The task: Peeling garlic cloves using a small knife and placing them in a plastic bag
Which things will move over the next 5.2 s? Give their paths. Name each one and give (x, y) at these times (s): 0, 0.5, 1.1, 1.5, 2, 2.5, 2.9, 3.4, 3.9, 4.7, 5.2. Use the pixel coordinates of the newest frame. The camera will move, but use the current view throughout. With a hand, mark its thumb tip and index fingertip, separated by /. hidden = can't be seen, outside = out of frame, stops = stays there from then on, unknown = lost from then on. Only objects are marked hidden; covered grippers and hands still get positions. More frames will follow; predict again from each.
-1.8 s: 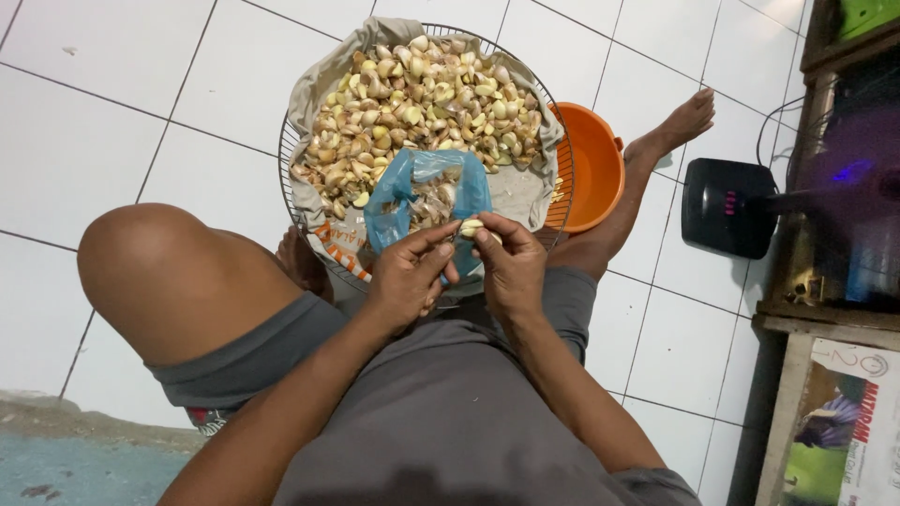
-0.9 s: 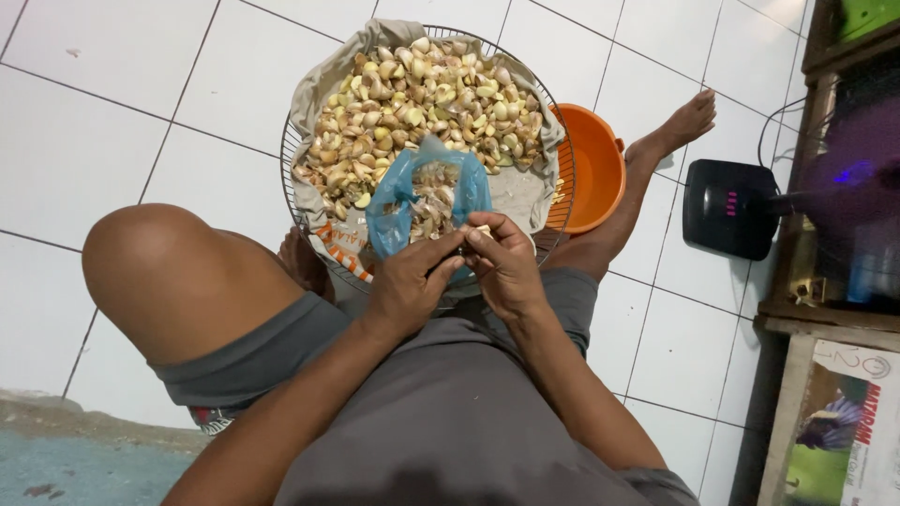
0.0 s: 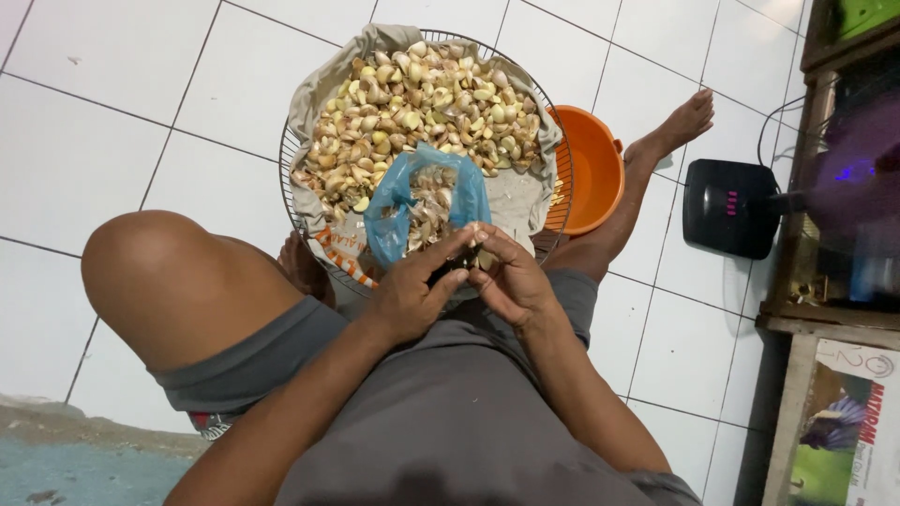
small black-handled knife: (450, 264) (454, 262) (448, 258) (448, 257) (449, 254) (448, 250) (442, 251) (423, 242) (404, 218) (406, 215) (417, 228)
garlic clove: (477, 239) (479, 237) (474, 240) (472, 239) (470, 244) (468, 239) (465, 237) (475, 253) (465, 260) (464, 249) (475, 259)
left hand: (463, 270)/(470, 225) (465, 269)/(475, 231) (451, 259)/(465, 231) (455, 260)/(463, 231) (459, 266)/(464, 224) (451, 258)/(463, 232) (449, 252)/(459, 228) (432, 241)/(438, 214) (409, 228)/(410, 196) (409, 228)/(410, 203) (438, 234)/(421, 192)
right hand: (478, 236)/(470, 229) (481, 239)/(475, 231) (477, 240)/(471, 233) (478, 241)/(469, 227) (470, 251)/(470, 226) (479, 239)/(473, 234) (477, 245)/(473, 224) (481, 242)/(473, 233) (429, 262)/(432, 248) (470, 247)/(462, 235) (471, 239)/(463, 231)

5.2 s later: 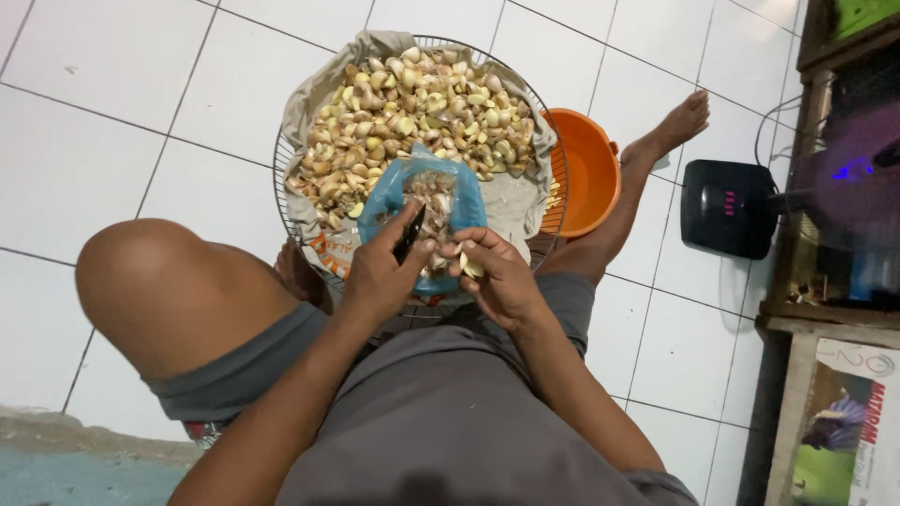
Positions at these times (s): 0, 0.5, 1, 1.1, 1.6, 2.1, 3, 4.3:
small black-handled knife: (409, 233) (420, 241) (430, 247) (425, 244) (400, 278) (432, 252) (413, 226) (417, 245)
garlic clove: hidden hidden hidden hidden (498, 168) (462, 208) (457, 229) (450, 234)
left hand: (430, 240)/(413, 197) (439, 256)/(434, 223) (438, 262)/(431, 224) (437, 261)/(430, 224) (419, 230)/(412, 187) (449, 257)/(453, 204) (416, 226)/(421, 190) (438, 252)/(429, 199)
right hand: (465, 243)/(457, 235) (587, 165)/(598, 147) (469, 162)/(464, 141) (474, 160)/(472, 147) (503, 166)/(505, 158) (473, 220)/(471, 206) (468, 236)/(460, 214) (454, 236)/(460, 225)

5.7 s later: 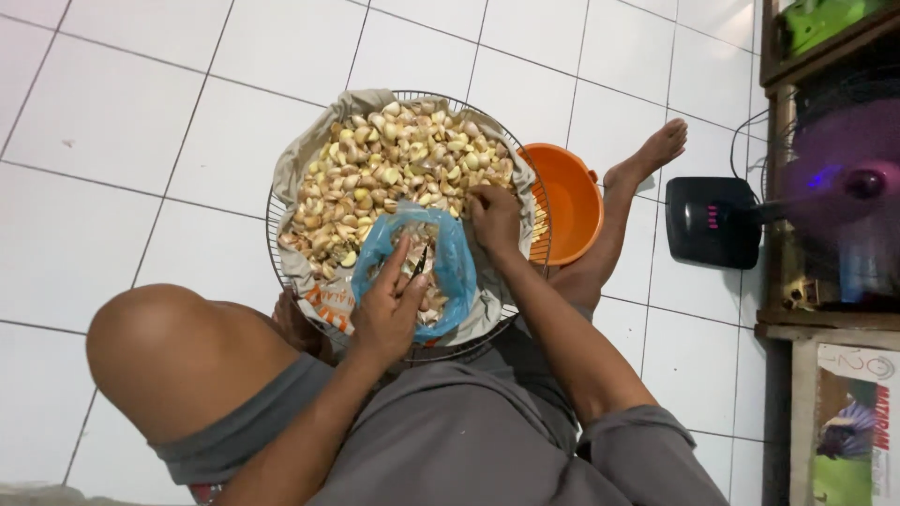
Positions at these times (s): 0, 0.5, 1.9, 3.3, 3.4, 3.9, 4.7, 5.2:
small black-handled knife: (418, 267) (448, 297) (408, 303) (415, 287) (419, 287) (407, 288) stops
garlic clove: hidden (474, 248) (436, 268) (445, 266) (445, 267) (438, 267) (436, 270) hidden
left hand: (418, 279)/(402, 236) (456, 297)/(458, 241) (416, 288)/(427, 261) (428, 294)/(432, 265) (428, 296)/(433, 271) (417, 288)/(426, 262) (423, 288)/(432, 266) (410, 282)/(411, 260)
right hand: (470, 197)/(469, 187) (485, 245)/(483, 243) (441, 271)/(444, 262) (455, 260)/(444, 259) (458, 257)/(443, 256) (448, 262)/(439, 256) (443, 273)/(438, 262) (585, 205)/(589, 198)

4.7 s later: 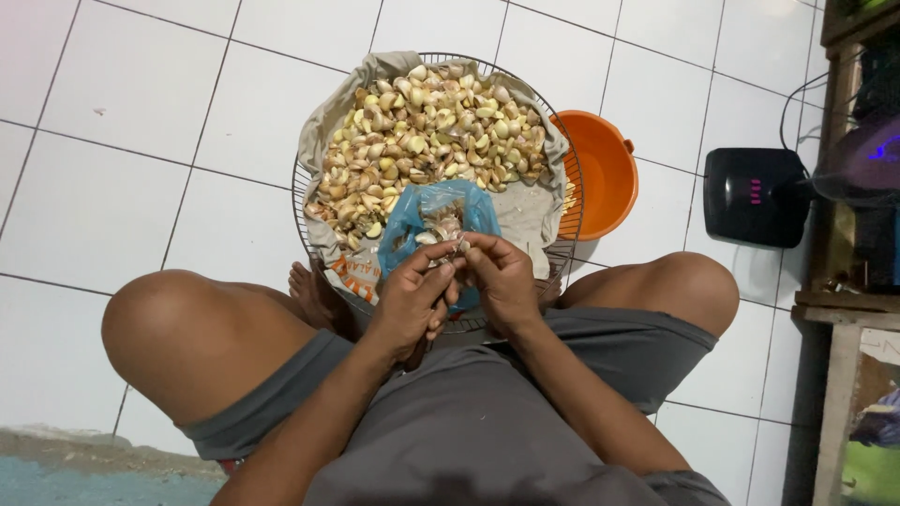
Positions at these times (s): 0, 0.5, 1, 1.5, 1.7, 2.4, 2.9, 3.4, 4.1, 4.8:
small black-handled knife: (433, 270) (427, 268) (432, 268) (429, 259) (442, 272) (458, 279) (442, 276) (433, 269) (444, 279) (430, 263)
garlic clove: hidden hidden hidden (518, 135) (489, 206) (473, 245) (468, 254) (476, 250) (476, 258) (477, 251)
left hand: (449, 266)/(458, 244) (435, 259)/(436, 236) (445, 267)/(446, 233) (433, 267)/(434, 230) (458, 276)/(450, 220) (465, 285)/(470, 246) (455, 273)/(465, 247) (448, 269)/(440, 231) (457, 276)/(462, 248) (439, 266)/(439, 235)
right hand: (469, 250)/(463, 238) (621, 180)/(625, 173) (521, 146)/(519, 126) (521, 148)/(523, 123) (498, 215)/(487, 196) (485, 247)/(474, 241) (477, 251)/(474, 251) (476, 259)/(473, 242) (476, 263)/(477, 249) (481, 259)/(482, 240)

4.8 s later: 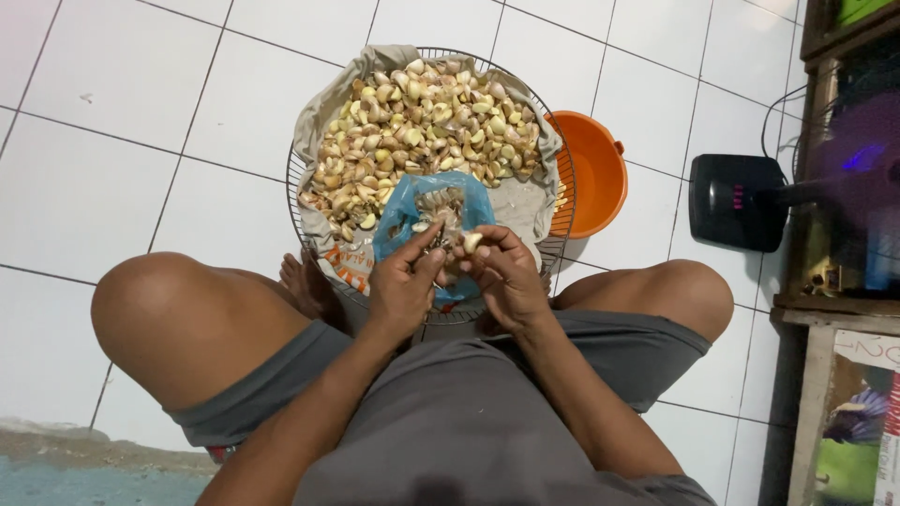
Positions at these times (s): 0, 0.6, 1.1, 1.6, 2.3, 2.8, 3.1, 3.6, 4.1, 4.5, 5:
small black-handled knife: (426, 252) (425, 242) (429, 246) (424, 248) (452, 271) (451, 266) (450, 269) (427, 255) (430, 250) (419, 254) (423, 251)
left hand: (435, 254)/(435, 224) (430, 250)/(428, 218) (433, 253)/(432, 224) (431, 258)/(430, 224) (471, 275)/(472, 227) (458, 274)/(461, 233) (463, 269)/(468, 236) (438, 255)/(438, 223) stops
right hand: (476, 249)/(478, 231) (482, 243)/(481, 222) (603, 173)/(627, 153) (508, 162)/(503, 150) (483, 255)/(484, 230) (478, 256)/(475, 229) (477, 255)/(475, 228) (484, 255)/(479, 226) (569, 165)/(569, 144) (509, 150)/(511, 148) (532, 157)/(537, 150)

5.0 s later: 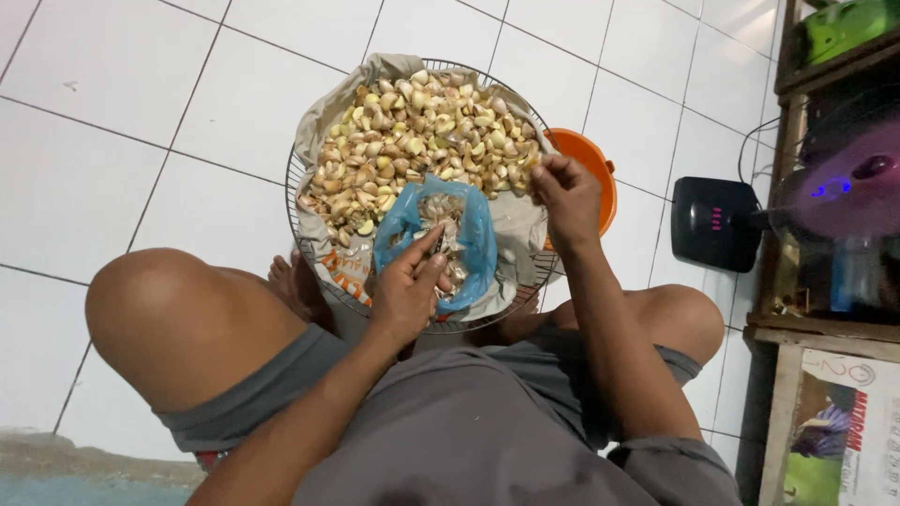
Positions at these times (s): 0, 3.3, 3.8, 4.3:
right hand: (536, 171)/(541, 164) (510, 172)/(501, 168) (509, 174)/(505, 164) (488, 195)/(485, 186)

